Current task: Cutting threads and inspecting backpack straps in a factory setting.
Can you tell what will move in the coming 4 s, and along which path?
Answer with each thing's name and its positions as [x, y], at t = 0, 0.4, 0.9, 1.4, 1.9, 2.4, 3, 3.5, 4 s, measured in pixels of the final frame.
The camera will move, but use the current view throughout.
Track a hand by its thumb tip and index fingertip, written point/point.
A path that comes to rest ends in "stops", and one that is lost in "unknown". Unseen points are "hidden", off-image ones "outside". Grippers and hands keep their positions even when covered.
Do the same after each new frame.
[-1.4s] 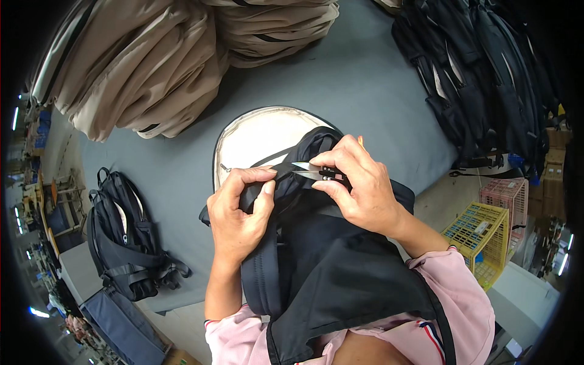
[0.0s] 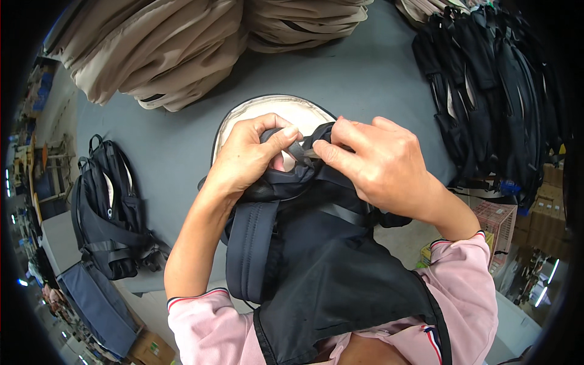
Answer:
black backpack with cream lining: [297, 192] [297, 191] [285, 185] [276, 183] [274, 182] [277, 180] [276, 183] [275, 181] [273, 178]
black-handled thread snips: [319, 153] [344, 132] [296, 92] [300, 94] [266, 89] [277, 98] [270, 113] [271, 110] [277, 98]
left hand: [300, 130]/[297, 139] [268, 107]/[288, 119] [263, 146]/[238, 134] [253, 136]/[239, 130] [250, 125]/[236, 122] [260, 147]/[263, 140] [260, 143]/[259, 132] [260, 139]/[260, 126] [260, 142]/[259, 123]
right hand: [339, 160]/[330, 148] [337, 144]/[331, 122] [281, 113]/[266, 97] [289, 105]/[274, 81] [276, 90]/[264, 82] [266, 116]/[268, 100] [280, 116]/[269, 103] [278, 112]/[269, 99] [274, 106]/[269, 95]

